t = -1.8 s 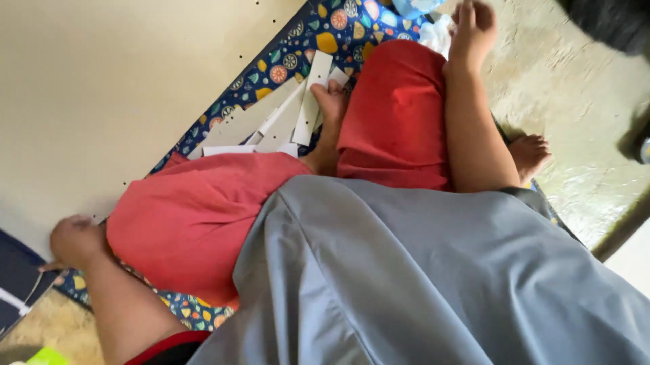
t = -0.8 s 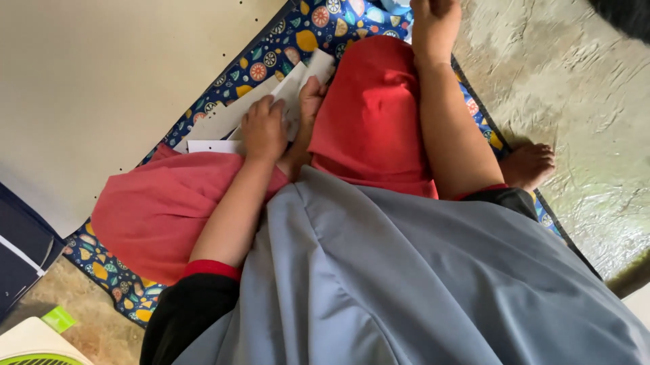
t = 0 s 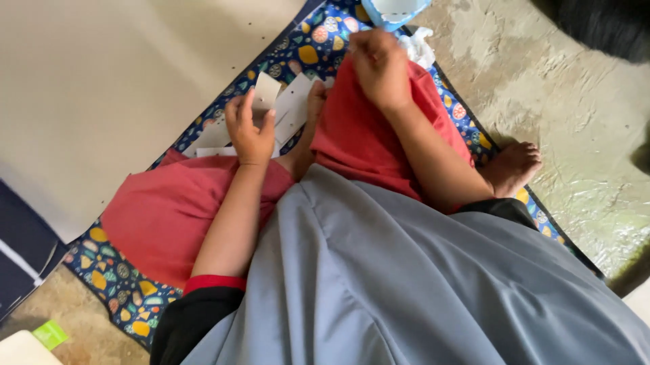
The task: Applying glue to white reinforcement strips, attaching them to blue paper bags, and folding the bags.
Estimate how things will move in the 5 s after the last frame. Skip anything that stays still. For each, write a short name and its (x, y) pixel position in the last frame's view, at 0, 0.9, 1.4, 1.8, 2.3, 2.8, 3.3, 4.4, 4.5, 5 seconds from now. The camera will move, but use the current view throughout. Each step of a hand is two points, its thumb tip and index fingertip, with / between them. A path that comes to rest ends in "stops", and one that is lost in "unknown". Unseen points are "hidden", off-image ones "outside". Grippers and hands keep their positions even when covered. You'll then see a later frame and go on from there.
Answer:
white punched reinforcement strip: (264, 94) (227, 111) (239, 83) (240, 72) (227, 63) (202, 62) (215, 83) (222, 94) (225, 93) (227, 83)
white punched reinforcement strip: hidden (233, 115) (251, 101) (249, 82) (236, 71) (220, 74) (252, 66) (252, 68) (251, 72) (261, 88)
white punched reinforcement strip: hidden (233, 122) (253, 105) (252, 83) (255, 78) (237, 134) (245, 135) stops
left hand: (271, 114)/(253, 90) (241, 125)/(229, 103) (250, 94)/(239, 72) (253, 84)/(240, 63) (235, 84)/(223, 56) (215, 76)/(193, 48) (217, 73)/(192, 51) (235, 87)/(209, 54) (240, 90)/(213, 50) (222, 85)/(218, 56)
right hand: (356, 51)/(353, 43) (219, 137)/(211, 101) (246, 92)/(248, 64) (240, 78)/(242, 57) (249, 68)/(248, 48) (237, 115)/(225, 62) (249, 95)/(248, 65) (251, 99)/(253, 61) (250, 103)/(251, 64) (255, 102)/(258, 78)

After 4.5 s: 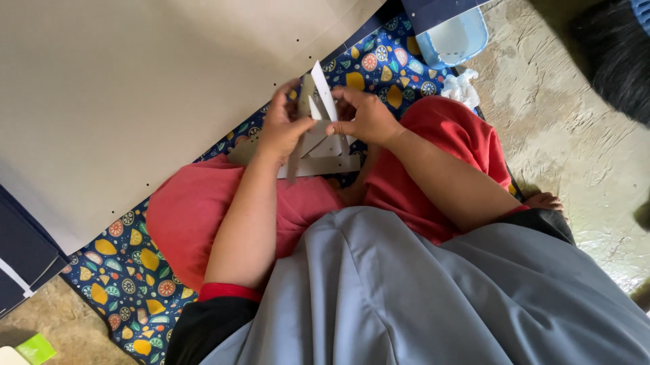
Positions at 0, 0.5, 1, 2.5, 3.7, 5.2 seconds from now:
light blue glue tub: (452, 38) (452, 38) (452, 38) (452, 38) (433, 45) (446, 45)
white punched reinforcement strip: (302, 120) (300, 109) (303, 102) (296, 107) (302, 114) (324, 101)
white punched reinforcement strip: (330, 103) (334, 120) (341, 100) (331, 143) stops
left hand: (318, 120)/(299, 78) (295, 110)/(296, 82) (328, 112)/(312, 100) (272, 98)/(268, 88) (265, 95)/(263, 80) (291, 110)/(288, 104)
right hand: (324, 134)/(330, 96) (328, 133)/(332, 109) (332, 113)/(338, 91) (474, 70)/(487, 65) (451, 37)/(450, 37) (455, 70)/(470, 65)

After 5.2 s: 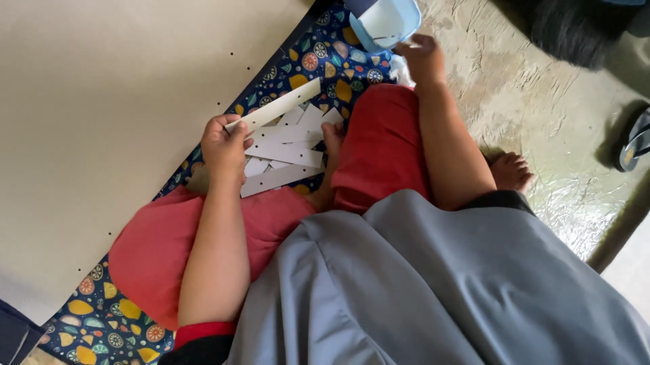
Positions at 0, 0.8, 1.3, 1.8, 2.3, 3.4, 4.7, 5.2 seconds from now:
light blue glue tub: (385, 22) (379, 30) (368, 40) (347, 57) (336, 62) stops
thin glue applicator stick: (384, 38) (384, 38) (384, 38) (384, 38) (384, 38) (351, 59) (331, 66) (336, 66)
right hand: (400, 46)/(414, 37) (403, 42)/(417, 36) (394, 54)/(402, 36) (374, 68)/(380, 47) (373, 46)/(369, 38) (346, 57)/(346, 51) (341, 51)/(342, 52) (347, 47)/(351, 50)

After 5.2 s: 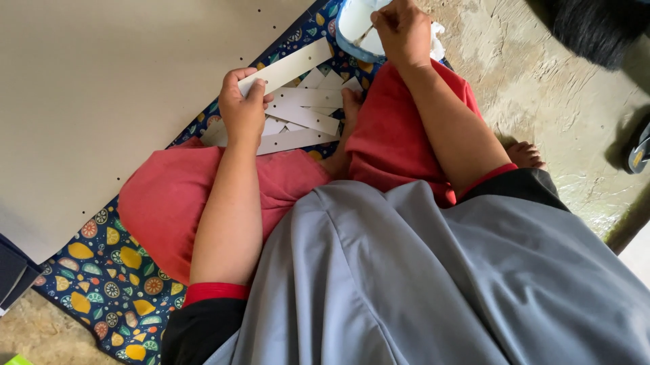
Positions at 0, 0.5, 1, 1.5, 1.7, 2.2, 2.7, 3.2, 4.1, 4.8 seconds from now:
thin glue applicator stick: (367, 31) (364, 45) (316, 92) (286, 129) (276, 143) (126, 86) (181, 74) (200, 61) (207, 61) (221, 58)
white punched reinforcement strip: (286, 68) (284, 66) (305, 48) (277, 42) (259, 43) (202, 52) (262, 48) (263, 48) (260, 48) (256, 48)
left hand: (260, 84)/(255, 71) (259, 82)/(255, 70) (266, 85)/(264, 78) (240, 89)/(233, 79) (230, 88)/(221, 76) (199, 89)/(191, 80) (228, 96)/(218, 75) stops
right hand: (377, 14)/(381, 18) (373, 20)/(377, 23) (372, 95)/(378, 93) (364, 99)/(373, 98) (345, 122)/(354, 114) (345, 38)/(359, 33) (282, 78)/(293, 68) (265, 77)/(278, 77) (263, 78)/(276, 80) (285, 62)/(294, 61)

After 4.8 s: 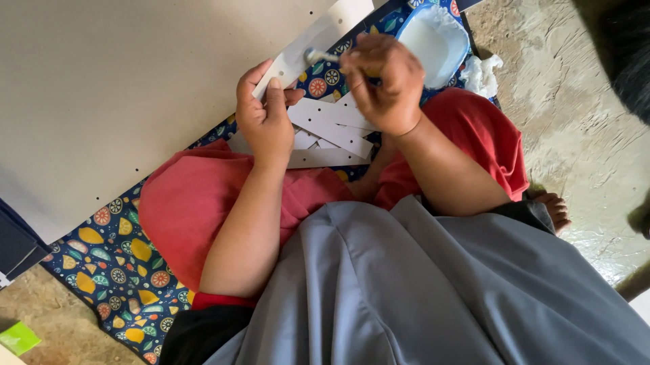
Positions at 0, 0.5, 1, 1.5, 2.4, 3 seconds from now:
thin glue applicator stick: (337, 59) (322, 73) (345, 40) (324, 65) (341, 47) (329, 58)
right hand: (344, 63)/(356, 63) (327, 80)/(341, 78) (355, 43)/(371, 41) (332, 68)/(344, 66) (354, 46)/(366, 46) (336, 63)/(349, 60)

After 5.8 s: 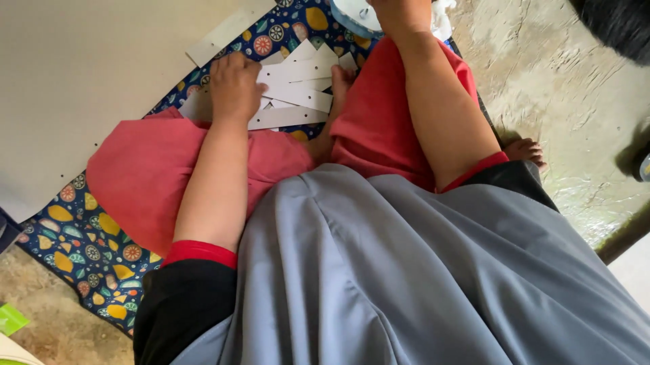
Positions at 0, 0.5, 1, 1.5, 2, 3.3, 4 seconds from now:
thin glue applicator stick: hidden hidden hidden (309, 3) (284, 35) (278, 41) (270, 38)
white punched reinforcement strip: (295, 94) (293, 86) (240, 32) (265, 41) (267, 40) (265, 43) (262, 45)
left hand: (262, 84)/(258, 66) (271, 82)/(271, 80) (237, 67)/(230, 32) (254, 60)/(255, 35) (254, 65)/(255, 41) (252, 71)/(255, 41) (251, 70)/(251, 39)

